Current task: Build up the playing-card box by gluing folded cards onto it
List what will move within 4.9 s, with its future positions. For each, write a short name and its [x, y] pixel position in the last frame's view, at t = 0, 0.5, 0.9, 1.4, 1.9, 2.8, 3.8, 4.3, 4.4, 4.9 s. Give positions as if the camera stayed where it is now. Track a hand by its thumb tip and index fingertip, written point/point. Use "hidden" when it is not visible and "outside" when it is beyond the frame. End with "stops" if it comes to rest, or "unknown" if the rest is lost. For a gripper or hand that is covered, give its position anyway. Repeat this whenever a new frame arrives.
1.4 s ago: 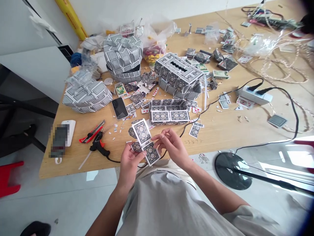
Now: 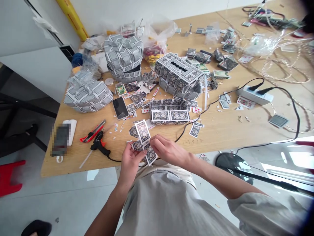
strip of glued playing cards: [146, 142] [146, 142] [146, 142] [145, 142] [139, 139] [129, 127] [145, 128] stops
open playing-card box: [170, 112] [170, 112] [170, 112] [170, 112] [170, 112] [170, 112] [169, 114] [164, 116] stops
left hand: [148, 149]/[140, 143] [147, 148]/[140, 143] [148, 148]/[140, 143] [145, 148]/[138, 143] [136, 143]/[128, 136] [129, 134]/[129, 131] [174, 115]/[175, 113] [187, 122]/[175, 118] [188, 123]/[176, 119] [189, 122]/[180, 122]
right hand: [154, 147]/[151, 150] [154, 146]/[150, 149] [153, 146]/[150, 149] [165, 136]/[155, 133] [171, 135]/[164, 134] [222, 118]/[214, 117] [172, 128]/[182, 109] stops

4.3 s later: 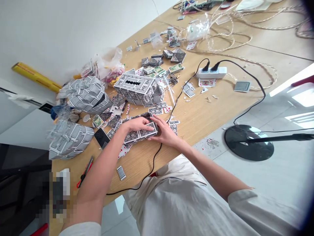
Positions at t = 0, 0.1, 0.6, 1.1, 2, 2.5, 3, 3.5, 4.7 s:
left hand: [155, 130]/[147, 130] [156, 131]/[148, 130] [156, 130]/[153, 131] stops

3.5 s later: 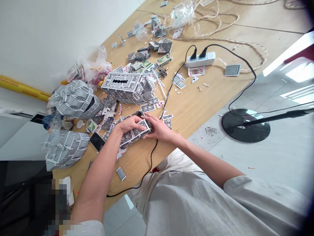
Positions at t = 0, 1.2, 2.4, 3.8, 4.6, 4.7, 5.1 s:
left hand: [146, 130]/[145, 130] [146, 130]/[145, 129] [128, 163]/[129, 165] [128, 172]/[119, 166] [130, 170]/[130, 167] [131, 170]/[130, 165] [129, 168]/[126, 164]
right hand: [143, 139]/[140, 117] [143, 139]/[140, 117] [143, 144]/[137, 132] [144, 167]/[141, 168] [139, 169]/[135, 166] [139, 161]/[136, 159] [137, 153]/[137, 153]

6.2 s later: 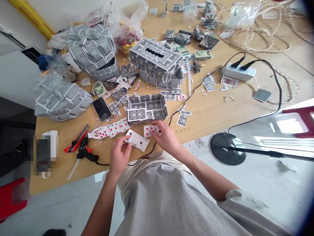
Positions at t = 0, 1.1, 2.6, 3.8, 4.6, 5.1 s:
red diamonds playing card: [151, 130] [157, 128] stops
left hand: [131, 142]/[131, 137] [134, 153]/[135, 148] [143, 159]/[142, 146] [146, 158]/[141, 144] [150, 159]/[142, 145] [138, 158]/[139, 148]
right hand: [153, 131]/[150, 125] [141, 150]/[138, 151] [141, 143]/[140, 147] [142, 142]/[141, 145] [146, 140]/[140, 142] [143, 149]/[138, 147]

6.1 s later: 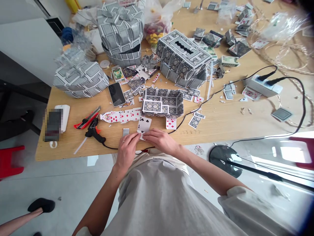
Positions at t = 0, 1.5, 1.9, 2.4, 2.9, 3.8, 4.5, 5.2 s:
left hand: [137, 140]/[143, 134] [143, 135]/[143, 134] [142, 134]/[143, 135] [143, 133]/[144, 134] [142, 131]/[141, 132] [140, 136]/[143, 136] [141, 145]/[145, 135] unknown
right hand: [147, 141]/[141, 140] [148, 137]/[144, 135] [151, 134]/[148, 125] [149, 132]/[145, 123] [150, 131]/[146, 124] [147, 130]/[147, 127] [145, 137]/[140, 135] [145, 136]/[141, 137]

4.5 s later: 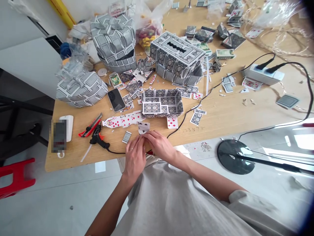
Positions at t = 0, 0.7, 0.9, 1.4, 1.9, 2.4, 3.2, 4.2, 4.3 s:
black and red hot glue gun: [97, 138] [93, 139] [92, 139] [110, 147] [125, 150] [131, 151] [134, 149] [112, 155] [114, 153]
right hand: [147, 139]/[142, 138] [147, 138]/[144, 139] [147, 138]/[145, 140] [149, 138]/[144, 139] [149, 137]/[143, 137] [150, 139]/[139, 137] [148, 136]/[141, 134] [154, 140]/[140, 137] [153, 140]/[141, 138]

